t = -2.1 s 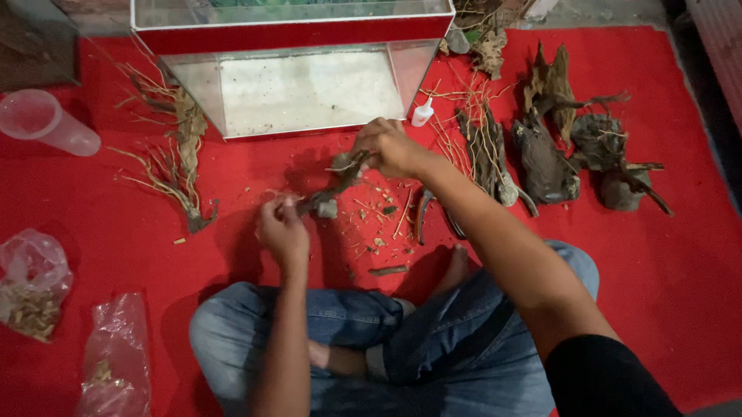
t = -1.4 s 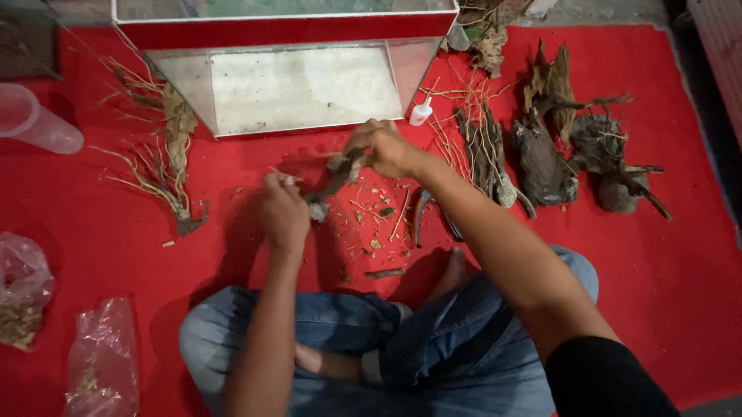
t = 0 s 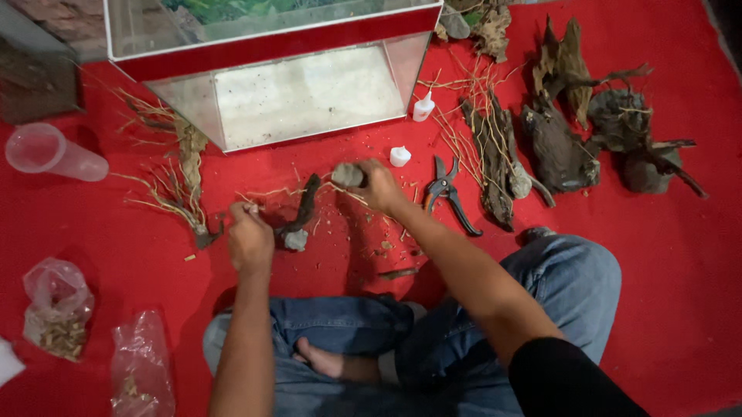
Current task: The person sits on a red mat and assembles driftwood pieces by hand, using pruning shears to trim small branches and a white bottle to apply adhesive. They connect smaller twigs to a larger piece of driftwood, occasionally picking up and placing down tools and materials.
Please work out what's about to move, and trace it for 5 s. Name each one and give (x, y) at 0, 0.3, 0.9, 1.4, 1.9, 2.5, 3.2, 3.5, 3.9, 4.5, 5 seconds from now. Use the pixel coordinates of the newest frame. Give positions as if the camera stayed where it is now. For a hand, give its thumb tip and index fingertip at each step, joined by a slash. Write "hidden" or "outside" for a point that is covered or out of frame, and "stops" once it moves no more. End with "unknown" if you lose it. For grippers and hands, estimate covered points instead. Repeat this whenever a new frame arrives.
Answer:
curved dark driftwood branch: (299, 219) (309, 217) (320, 220) (324, 226) (324, 222) (348, 217) stops
small round grey stone: (347, 175) (342, 197) (342, 203) stops
thin pale twig: (247, 200) (257, 194) (265, 183) hidden hidden (318, 192) (337, 187) (335, 187) (335, 188) (334, 187) (328, 189)
left hand: (251, 212)/(248, 211) (261, 205)/(256, 206) (272, 195)/(262, 195) (270, 194)/(269, 188) (269, 202)/(266, 193) (321, 196)/(316, 195) (335, 195)/(330, 193) (332, 195)/(329, 192) stops
right hand: (348, 193)/(351, 167) (343, 213)/(348, 187) (340, 242)/(360, 207) (373, 255)/(386, 255) (363, 189)/(358, 174) (365, 189)/(360, 171) (380, 183)/(378, 169) stops

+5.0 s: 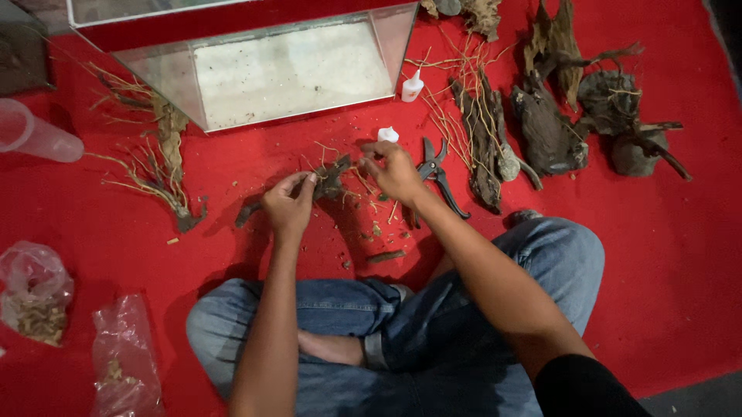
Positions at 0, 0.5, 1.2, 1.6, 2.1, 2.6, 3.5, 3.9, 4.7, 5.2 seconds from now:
thin pale twig: (313, 169) (315, 171) (307, 229) (310, 232) (315, 236) (320, 235) (317, 233) (319, 234) (309, 231) (310, 229)
left hand: (314, 178)/(312, 174) (314, 178)/(312, 175) (308, 228)/(305, 227) (305, 234)/(302, 230) (312, 237)/(310, 232) (318, 238)/(316, 233) (315, 239)/(315, 234) stops
right hand: (363, 161)/(360, 147) (358, 162)/(355, 150) (395, 213)/(397, 214) (338, 235)/(337, 226) (353, 236)/(351, 232) (383, 176)/(381, 173) (378, 177)/(381, 176) (396, 141)/(391, 135) (324, 195)/(321, 193) (326, 188)/(322, 188)

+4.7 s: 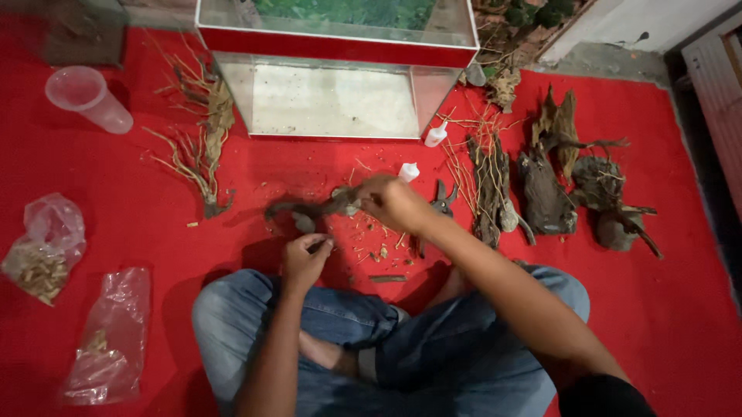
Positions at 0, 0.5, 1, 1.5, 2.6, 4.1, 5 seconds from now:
thin pale twig: (330, 237) (331, 235) (331, 236) (328, 231) (341, 188) stops
left hand: (333, 242)/(330, 238) (333, 240)/(332, 237) (333, 240)/(331, 236) (328, 238)/(326, 233) (338, 191)/(336, 187) stops
right hand: (360, 204)/(357, 201) (354, 202)/(349, 201) (351, 197)/(350, 200) (362, 197)/(360, 196) (416, 216)/(413, 211) (399, 216)/(397, 213) (381, 208)/(371, 201)

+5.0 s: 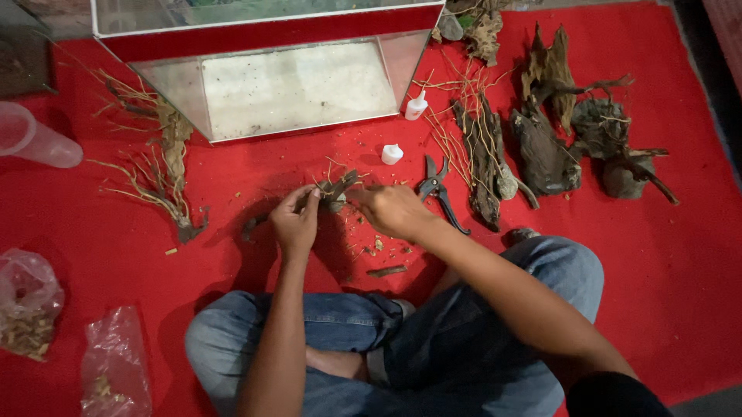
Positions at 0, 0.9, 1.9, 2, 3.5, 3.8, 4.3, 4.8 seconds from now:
thin pale twig: (319, 188) (315, 187) (314, 187) (314, 187) (296, 198) stops
left hand: (316, 193)/(314, 187) (315, 193)/(313, 188) (315, 194)/(314, 189) (314, 195)/(313, 189) (299, 203)/(297, 201) stops
right hand: (361, 206)/(350, 200) (345, 204)/(350, 203) (341, 200)/(341, 198) (343, 200)/(342, 196) (326, 197)/(326, 201) stops

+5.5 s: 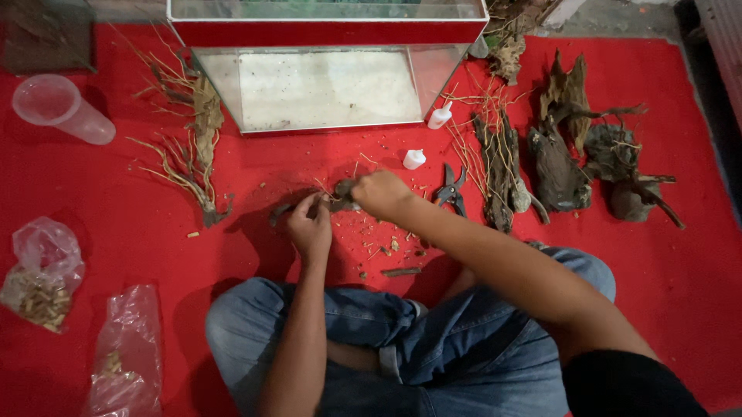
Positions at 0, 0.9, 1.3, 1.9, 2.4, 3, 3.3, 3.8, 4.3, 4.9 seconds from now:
thin pale twig: (325, 191) (324, 191) (342, 186) (346, 185) (348, 186) (340, 186) (343, 186) stops
left hand: (325, 199)/(322, 194) (325, 199)/(322, 194) (342, 191)/(339, 185) (344, 191)/(342, 184) (347, 190)/(344, 184) (338, 190)/(335, 186) (342, 191)/(339, 185) (344, 191)/(341, 185) stops
right hand: (365, 193)/(365, 200) (370, 198)/(370, 197) (377, 200)/(372, 193) (446, 202)/(438, 198) (429, 202)/(426, 196) (396, 200)/(393, 196) (401, 198)/(398, 197) (406, 200)/(403, 197) (405, 202)/(402, 198) (388, 200)/(385, 197)

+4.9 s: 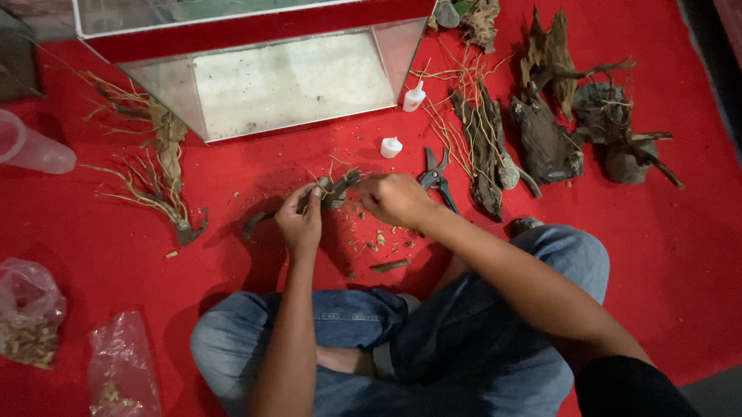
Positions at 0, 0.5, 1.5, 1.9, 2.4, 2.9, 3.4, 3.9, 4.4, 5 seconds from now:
right hand: (361, 199)/(357, 195) (341, 201)/(335, 195) (343, 203)/(351, 197) (340, 206)/(339, 198) (340, 205)/(338, 198) (339, 207)/(338, 197) (336, 207)/(336, 199) (336, 208)/(336, 198) (356, 206)/(347, 197) (340, 204)/(335, 199)

